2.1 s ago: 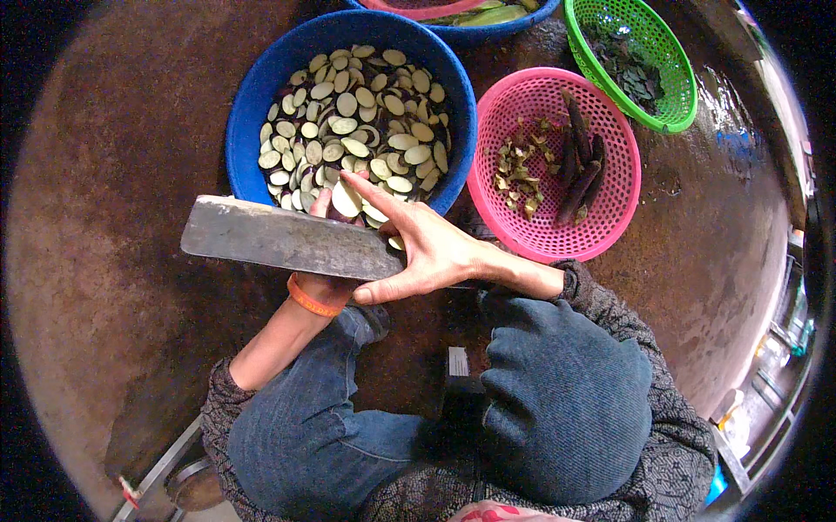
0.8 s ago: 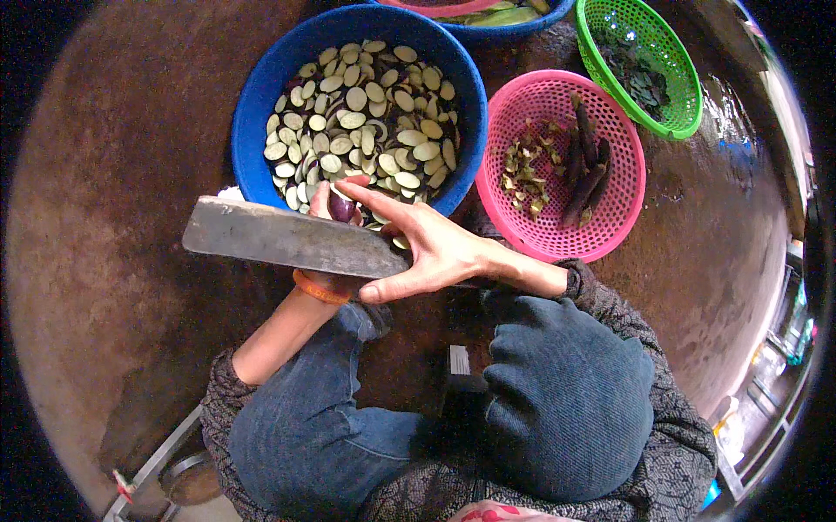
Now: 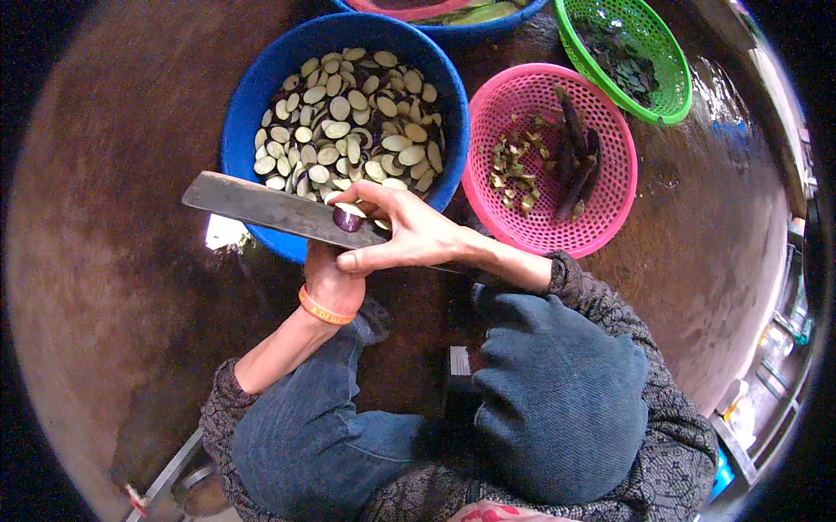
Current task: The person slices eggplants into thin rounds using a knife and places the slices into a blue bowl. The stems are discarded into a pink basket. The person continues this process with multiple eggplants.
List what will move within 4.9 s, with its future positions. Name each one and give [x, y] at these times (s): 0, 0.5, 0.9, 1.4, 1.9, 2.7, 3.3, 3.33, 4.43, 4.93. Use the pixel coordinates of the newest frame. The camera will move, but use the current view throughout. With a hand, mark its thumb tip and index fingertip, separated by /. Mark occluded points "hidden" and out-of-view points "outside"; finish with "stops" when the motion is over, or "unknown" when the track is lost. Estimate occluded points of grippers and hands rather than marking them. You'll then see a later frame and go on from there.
large cleaver knife: [320, 224] [361, 180] [433, 162] [546, 188] [598, 186] [598, 186] [508, 185] [508, 187] [562, 193] [565, 197]
long purple eggplant: [593, 162] [593, 162] [593, 162] [593, 162] [593, 162] [610, 140] [457, 178] [461, 188] [491, 188] [505, 191]
left hand: [325, 208]/[348, 200] [324, 209]/[346, 211] [330, 212]/[312, 193] [326, 218]/[330, 203] [338, 215]/[346, 202] [442, 174]/[459, 197] [451, 159]/[463, 150] [455, 165]/[461, 155] [491, 207]/[498, 170] [523, 195]/[518, 174]
right hand: [347, 267]/[338, 215] [350, 208]/[348, 198] [375, 211]/[392, 127] [529, 172]/[531, 153] [458, 123]/[467, 89] [596, 155]/[612, 138] [473, 196]/[522, 141] [475, 195]/[521, 141] [557, 246]/[532, 171] [549, 250]/[565, 164]

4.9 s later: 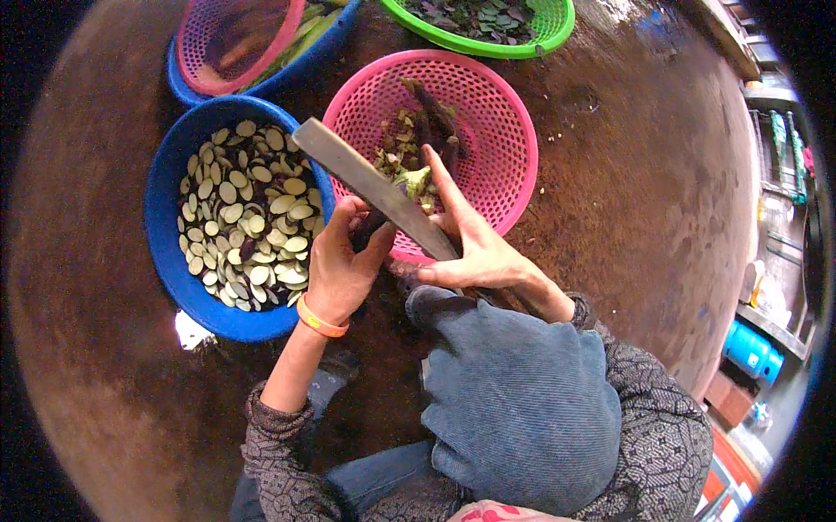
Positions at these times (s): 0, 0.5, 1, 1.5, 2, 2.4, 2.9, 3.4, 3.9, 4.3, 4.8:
large cleaver knife: [408, 217] [418, 203] [403, 236] [408, 225] [431, 175] [407, 209] [390, 239] [411, 198] [440, 191] [391, 194] [283, 313]
long purple eggplant: [371, 224] [377, 238] [368, 236] [379, 243] [359, 276] [355, 272] [354, 291] [352, 288] [345, 313] [337, 284] [308, 311]
left hand: [388, 222]/[379, 200] [385, 256]/[383, 216] [387, 237]/[378, 224] [393, 250]/[390, 220] [345, 218]/[364, 183] [348, 220]/[373, 199] [342, 223]/[377, 228] [342, 232]/[368, 206] [340, 251]/[374, 232] [309, 243]/[330, 222] [260, 289]/[274, 259]
right hand: [425, 273]/[427, 163] [423, 234]/[423, 159] [415, 291]/[411, 171] [415, 270]/[401, 195] [433, 238]/[435, 157] [424, 261]/[390, 201] [418, 287]/[395, 187] [440, 254]/[407, 174] [451, 215]/[413, 184] [399, 247]/[389, 165] [329, 341]/[285, 237]

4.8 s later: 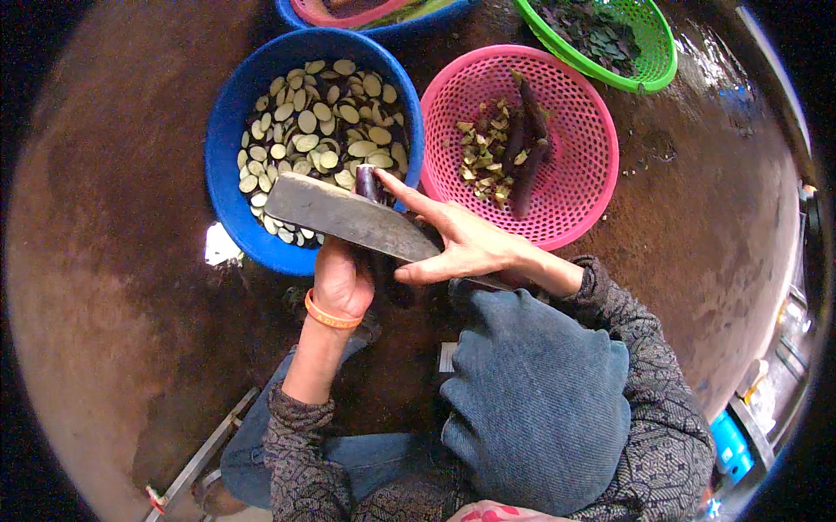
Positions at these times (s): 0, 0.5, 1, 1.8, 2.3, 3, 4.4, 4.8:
large cleaver knife: [379, 228] [373, 197] [363, 210] [358, 227] [362, 207] [370, 203] [357, 212] [355, 230]
long purple eggplant: [380, 248] [366, 265] [367, 269] [351, 252] [363, 264] [364, 276] [359, 257] [347, 239]
left hand: [341, 210]/[361, 188] [339, 226]/[358, 202] [340, 225]/[358, 206] [326, 217]/[342, 199] [331, 223]/[350, 205] [342, 228]/[370, 222] [336, 224]/[358, 217] [315, 210]/[334, 193]
right hand: [403, 276]/[388, 168] [369, 229]/[372, 162] [360, 242]/[354, 184] [362, 260]/[354, 167] [361, 236]/[363, 161] [357, 219]/[361, 189] [360, 241]/[354, 187] [370, 263]/[361, 176]

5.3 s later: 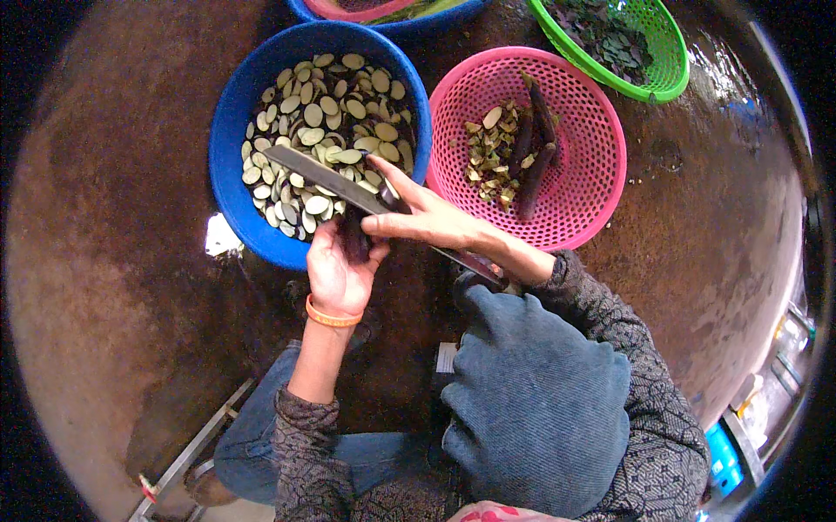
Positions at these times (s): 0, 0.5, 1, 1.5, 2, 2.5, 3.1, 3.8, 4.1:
large cleaver knife: [372, 206] [348, 227] [347, 239] [347, 220] [346, 225] [338, 245] [364, 201] [615, 188] [604, 185]
long purple eggplant: [355, 235] [354, 221] [340, 217] [356, 231] [337, 239] [338, 214] hidden hidden hidden
eggplant slice: [492, 116] [492, 116] [492, 116] [492, 116] [492, 116] [492, 116] [492, 116] [496, 119] [417, 124]
left hand: [329, 214]/[351, 201] [330, 217]/[355, 210] [315, 211]/[334, 195] [332, 220]/[351, 210] [306, 213]/[331, 198] [312, 213]/[337, 191] [311, 200]/[321, 200] [487, 122]/[482, 111] [416, 135]/[414, 130]
right hand: [361, 229]/[375, 161] [359, 261]/[355, 186] [365, 278]/[353, 183] [353, 257]/[358, 202] [353, 261]/[350, 173] [349, 282]/[342, 183] [361, 221]/[366, 147] [636, 181]/[588, 177] [619, 180]/[587, 209]

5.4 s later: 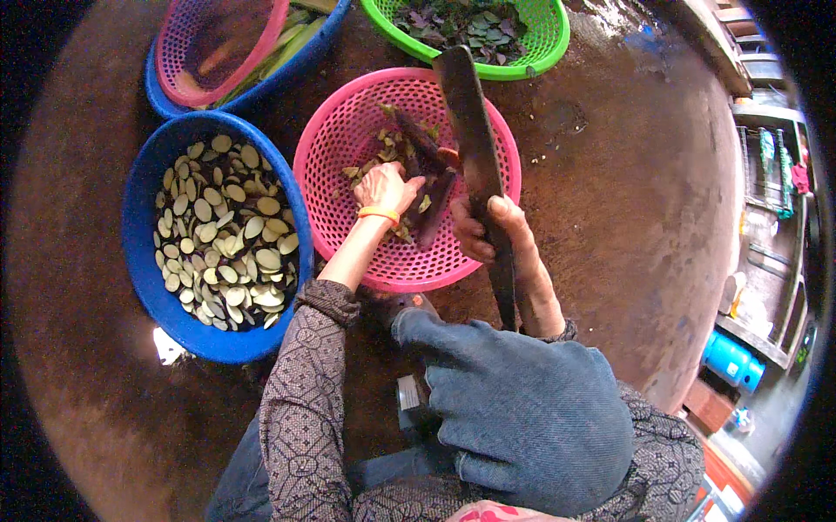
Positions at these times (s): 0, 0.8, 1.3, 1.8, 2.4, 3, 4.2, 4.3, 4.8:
large cleaver knife: [485, 183] [350, 237] [383, 209] [345, 250] [381, 221] [353, 241] [372, 237] [372, 237] [384, 226]
smaller purple eggplant: [413, 170] [332, 246] [307, 284] [314, 266] [314, 260] [328, 263] [333, 280] [333, 279] [336, 290]
left hand: [423, 180]/[398, 172] [349, 255]/[335, 220] [320, 303]/[309, 272] [310, 275]/[304, 251] [330, 280]/[309, 234] [338, 282]/[330, 234] [339, 290]/[331, 246] [340, 290]/[330, 246] [353, 310]/[329, 270]
right hand: [493, 196]/[458, 185] [371, 303]/[376, 192] [393, 274]/[366, 205] [365, 302]/[357, 211] [391, 273]/[364, 206] [374, 307]/[356, 214] [389, 275]/[353, 242] [391, 273]/[353, 243] [419, 232]/[407, 271]

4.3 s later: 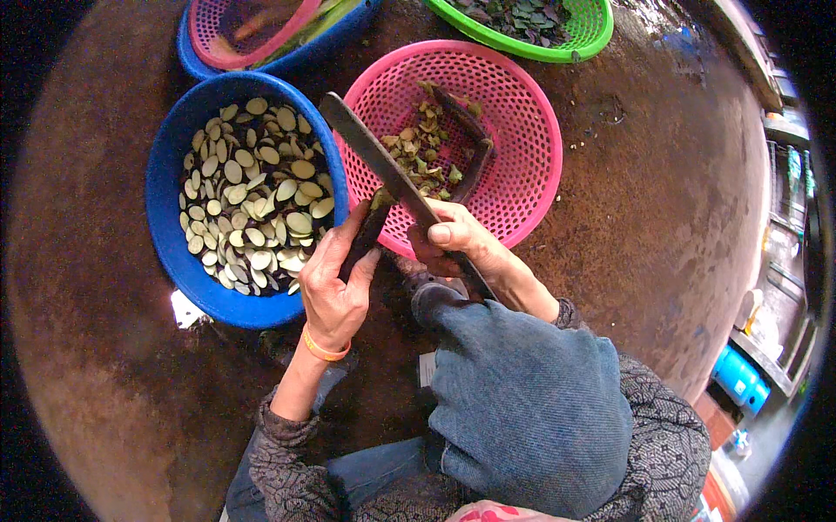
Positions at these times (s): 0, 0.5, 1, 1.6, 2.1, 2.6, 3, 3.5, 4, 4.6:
large cleaver knife: [408, 196] [420, 186] [394, 193] [380, 199] [401, 186] [382, 181] [307, 264] [461, 171] [294, 285] [286, 287]
smaller purple eggplant: [366, 235] [368, 245] [353, 234] [354, 242] [351, 246] [313, 262] [295, 281] [332, 275] [297, 275] [288, 297]
left hand: [371, 246]/[366, 201] [383, 266]/[363, 224] [347, 230]/[348, 193] [331, 223]/[354, 192] [330, 221]/[356, 209] [291, 241]/[317, 224] [267, 256]/[292, 243] [306, 253]/[330, 221] [266, 267]/[275, 230] [256, 279]/[267, 252]
right hand: [425, 230]/[387, 202] [454, 192]/[439, 232] [420, 222]/[400, 171] [422, 221]/[383, 189] [432, 223]/[390, 175] [391, 224]/[365, 150] [334, 311]/[306, 207] [461, 165]/[450, 199] [334, 327]/[296, 209] [317, 327]/[284, 216]

